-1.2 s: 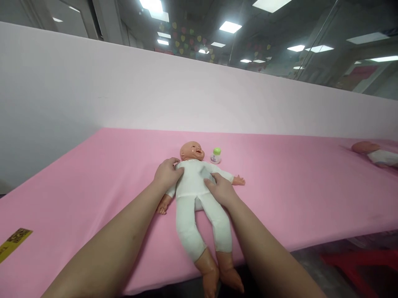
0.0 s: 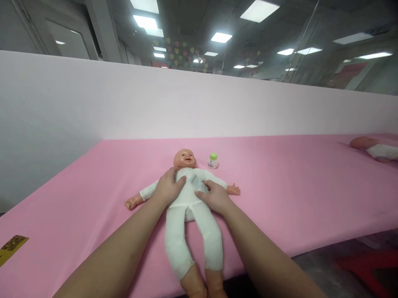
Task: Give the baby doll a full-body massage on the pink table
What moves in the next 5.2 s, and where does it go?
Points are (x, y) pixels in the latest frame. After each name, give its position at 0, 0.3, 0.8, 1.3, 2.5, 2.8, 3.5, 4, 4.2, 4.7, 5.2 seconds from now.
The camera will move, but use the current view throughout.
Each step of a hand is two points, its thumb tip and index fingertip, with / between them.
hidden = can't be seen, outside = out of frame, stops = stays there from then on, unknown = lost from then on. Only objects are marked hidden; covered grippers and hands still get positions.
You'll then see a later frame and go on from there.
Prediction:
left hand: (184, 176)/(180, 167) (180, 168)/(175, 163) (178, 150)/(178, 150) (184, 157)/(179, 152) (185, 157)/(180, 152) (184, 156)/(181, 152) (184, 158)/(180, 152) (183, 155)/(181, 152) (181, 155)/(180, 151) (180, 155)/(180, 152) (187, 157)/(182, 152)
right hand: (197, 191)/(202, 182) (200, 195)/(202, 184) (195, 151)/(197, 147) (191, 157)/(189, 151) (189, 157)/(191, 151) (191, 154)/(191, 151) (190, 157)/(191, 150) (190, 154)/(191, 151) (192, 153)/(191, 151) (193, 157)/(192, 150) (190, 157)/(193, 152)

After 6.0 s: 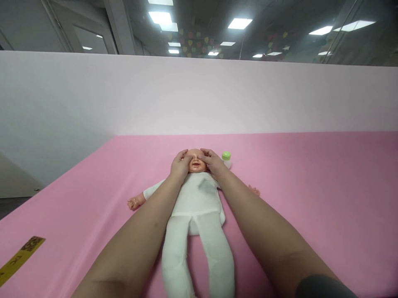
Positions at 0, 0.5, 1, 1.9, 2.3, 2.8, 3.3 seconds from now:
right hand: (199, 157)/(201, 149) (199, 153)/(201, 150) (200, 156)/(201, 149) (200, 154)/(201, 149) (195, 156)/(199, 150) (200, 152)/(198, 150) (196, 168)/(201, 148)

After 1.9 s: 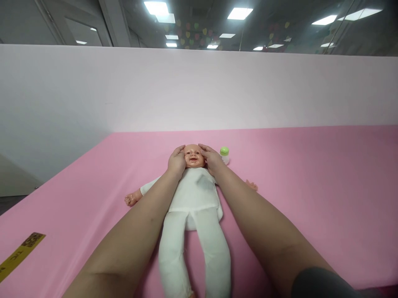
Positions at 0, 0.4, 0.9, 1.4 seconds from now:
left hand: (186, 151)/(185, 146) (191, 152)/(185, 146) (186, 149)/(185, 147) (194, 158)/(183, 146)
right hand: (199, 150)/(199, 145) (193, 152)/(198, 146) (198, 148)/(197, 146) (194, 164)/(199, 143)

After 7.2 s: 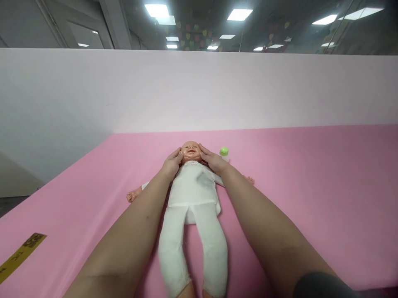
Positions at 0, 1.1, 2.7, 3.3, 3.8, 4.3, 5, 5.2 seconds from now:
left hand: (185, 151)/(185, 147) (185, 152)/(183, 147) (185, 148)/(175, 147) (218, 142)/(213, 146) (210, 140)/(210, 145) (174, 147)/(189, 152) (171, 146)/(189, 148) (169, 145)/(186, 148)
right hand: (199, 152)/(200, 144) (198, 153)/(199, 144) (207, 147)/(204, 144) (222, 158)/(219, 147) (220, 157)/(217, 149) (183, 173)/(176, 155) (162, 197)/(168, 161) (166, 189)/(176, 162)

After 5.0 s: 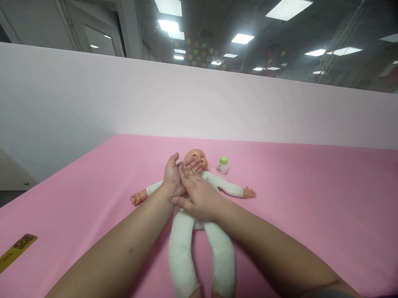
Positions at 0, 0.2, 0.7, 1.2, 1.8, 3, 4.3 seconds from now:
left hand: (179, 152)/(196, 156) (178, 151)/(192, 155) (181, 153)/(195, 157) (174, 149)/(186, 152) (188, 159)/(194, 164) (212, 191)/(214, 197) (187, 178)/(189, 176)
right hand: (170, 200)/(177, 166) (174, 193)/(182, 168) (169, 205)/(179, 167) (166, 213)/(171, 173) (206, 202)/(194, 189) (210, 184)/(207, 178) (214, 194)/(208, 182)

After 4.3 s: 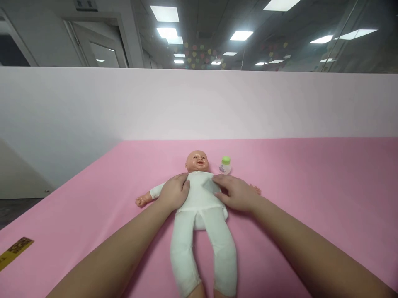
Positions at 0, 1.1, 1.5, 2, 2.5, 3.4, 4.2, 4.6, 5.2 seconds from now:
left hand: (189, 180)/(191, 177) (192, 183)/(194, 175) (206, 214)/(211, 218) (204, 195)/(205, 179) (193, 184)/(193, 173) (195, 183)/(195, 173) (218, 234)/(229, 221) (208, 191)/(205, 175) (193, 181)/(192, 172)
right hand: (216, 194)/(210, 182) (209, 185)/(211, 175) (211, 183)/(210, 179) (209, 186)/(208, 182) (212, 189)/(211, 184) (207, 185)/(206, 174) (214, 181)/(219, 185) (215, 182)/(216, 185) (214, 200)/(208, 194)

